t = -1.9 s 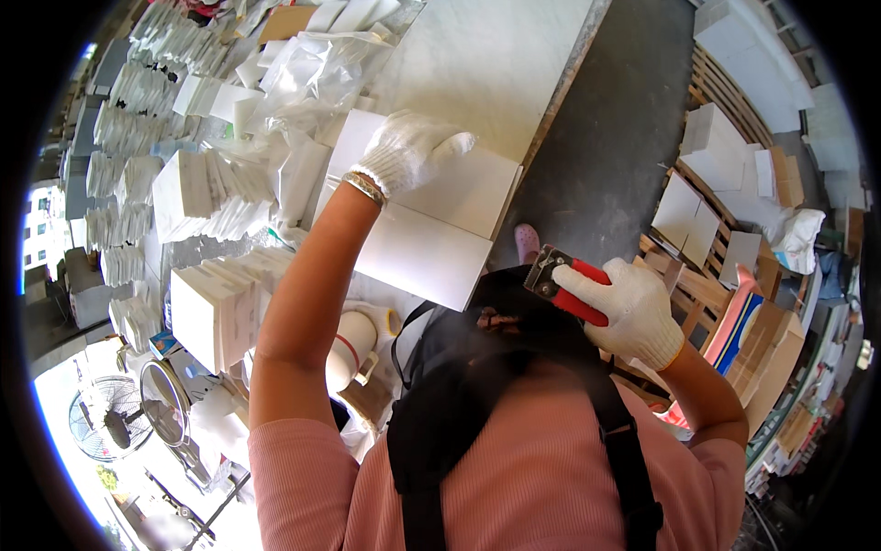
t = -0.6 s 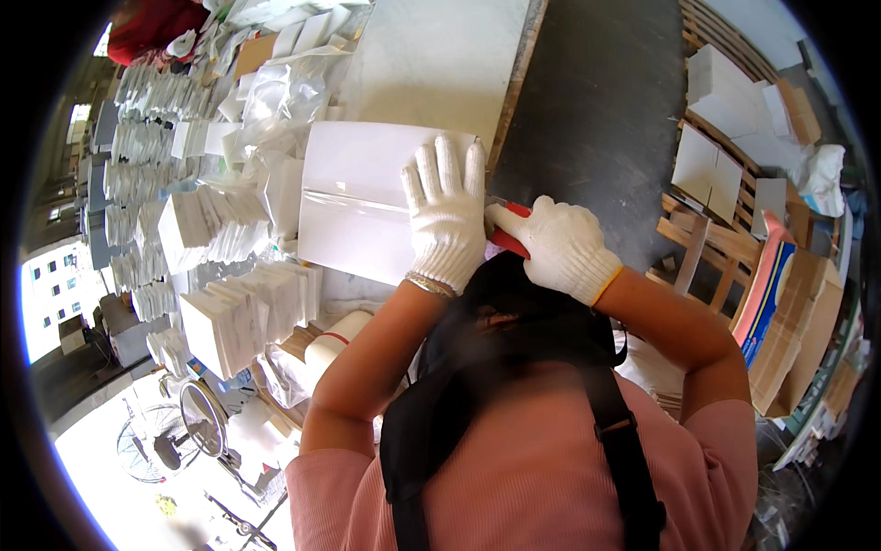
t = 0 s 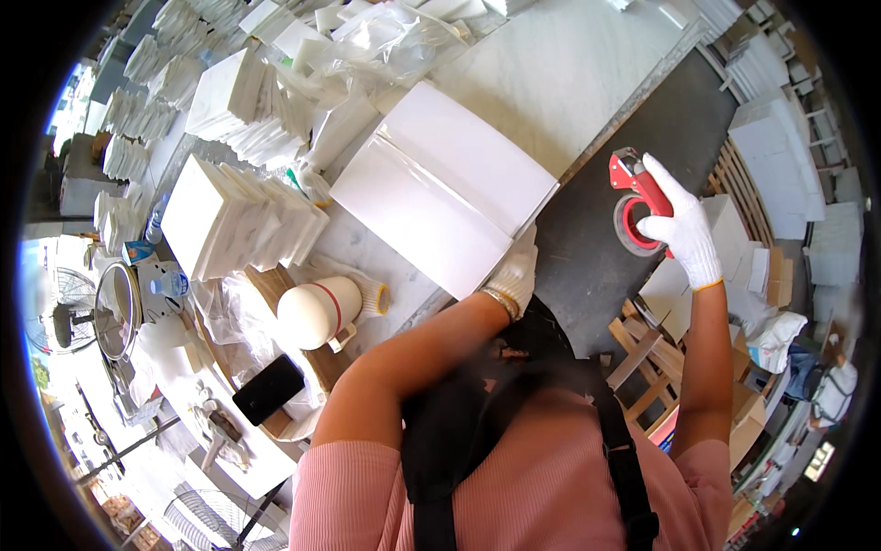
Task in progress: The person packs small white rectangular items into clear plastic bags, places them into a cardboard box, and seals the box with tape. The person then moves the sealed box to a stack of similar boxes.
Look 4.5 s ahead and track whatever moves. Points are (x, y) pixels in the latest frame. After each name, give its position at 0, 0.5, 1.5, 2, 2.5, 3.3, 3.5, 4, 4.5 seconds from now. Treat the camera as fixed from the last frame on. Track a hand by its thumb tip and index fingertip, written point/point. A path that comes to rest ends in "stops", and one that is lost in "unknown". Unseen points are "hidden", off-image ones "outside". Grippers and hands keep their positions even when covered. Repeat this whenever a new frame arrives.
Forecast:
white sealed cardboard box: (443, 190) (435, 191) (454, 200) (456, 234) (442, 250) (496, 233) (557, 214) (659, 141) (717, 116)
red tape dispenser: (639, 207) (258, 36) (204, 85) (204, 85) (204, 85) hidden hidden hidden hidden
left hand: (525, 262)/(522, 240) (456, 202)/(426, 163) (385, 137)/(371, 151) (383, 182)/(369, 207) (364, 178)/(391, 195) (497, 130)/(511, 151) (549, 114)/(558, 136) (633, 78)/(636, 96) (694, 58)/(696, 73)
right hand: (645, 218)/(643, 158) (303, 25)/(297, 25) (539, 233)/(503, 249) (529, 234)/(490, 245) (535, 240)/(504, 236) (555, 203)/(534, 199) (614, 188)/(592, 186) (706, 155)/(695, 145) (745, 147)/(736, 141)

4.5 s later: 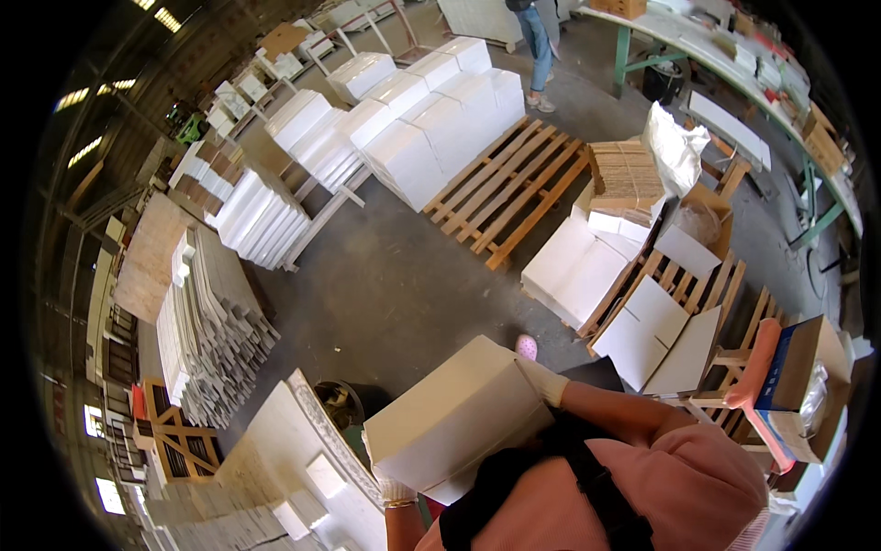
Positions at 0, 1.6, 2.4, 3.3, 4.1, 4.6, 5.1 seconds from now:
white sealed cardboard box: (454, 420) (445, 131) (478, 75) (504, 78) stops
left hand: (375, 445)/(394, 432) (389, 119)/(399, 123) (433, 67)/(445, 70) (467, 69)/(476, 79) (493, 86)/(502, 90) (487, 127)/(497, 133) (558, 117)/(564, 125)
right hand: (491, 373)/(477, 360) (489, 99)/(472, 110) (498, 54)/(493, 66) (506, 65)/(509, 77) (517, 61)/(525, 74) (511, 61)/(520, 67) (496, 66)/(503, 70)

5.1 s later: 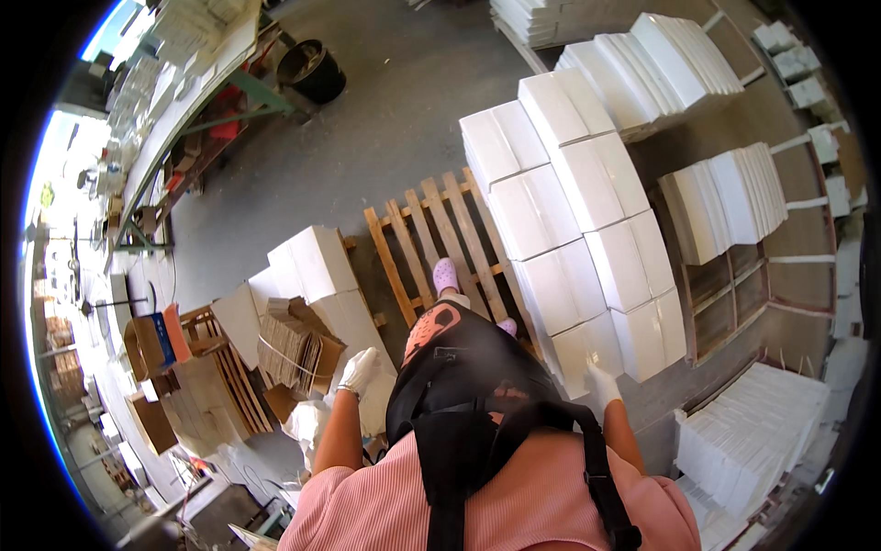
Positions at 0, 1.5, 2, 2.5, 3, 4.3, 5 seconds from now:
left hand: (372, 348)/(378, 353) (306, 251)/(318, 256) (295, 263)/(305, 268) (249, 239)/(255, 242) (300, 220)/(314, 215) (248, 250)/(258, 242) (281, 271)/(299, 266)
right hand: (589, 363)/(584, 369) (445, 70)/(454, 78) (343, 87)/(352, 94) (294, 116)/(303, 118) (212, 176)/(211, 173) (213, 263)/(218, 265) (254, 279)/(258, 282)

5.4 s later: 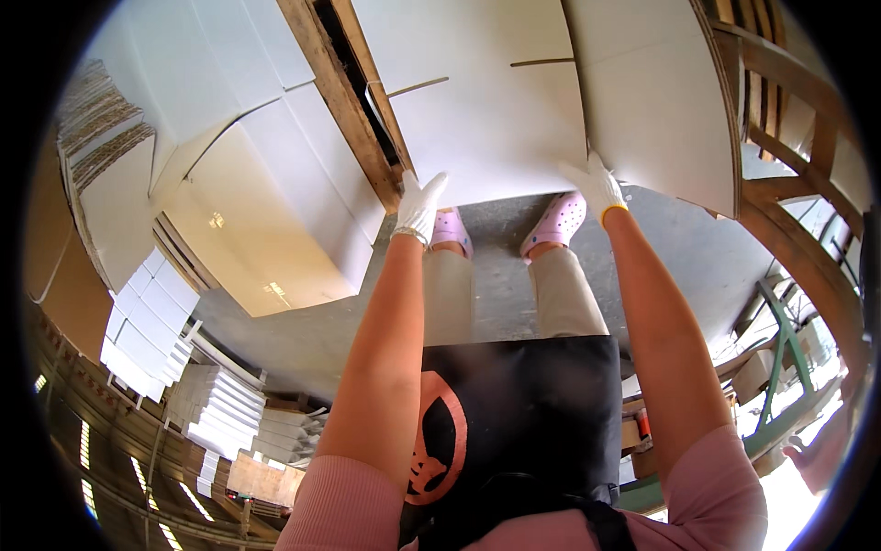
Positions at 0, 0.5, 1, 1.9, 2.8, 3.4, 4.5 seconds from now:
foldable white and brown carton: (479, 85) (516, 165) hidden outside outside outside outside
left hand: (441, 176)/(407, 173) (447, 267)/(453, 263) unknown
right hand: (559, 168)/(583, 159) (582, 293)/(595, 286) (673, 481)/(693, 442) outside outside outside outside

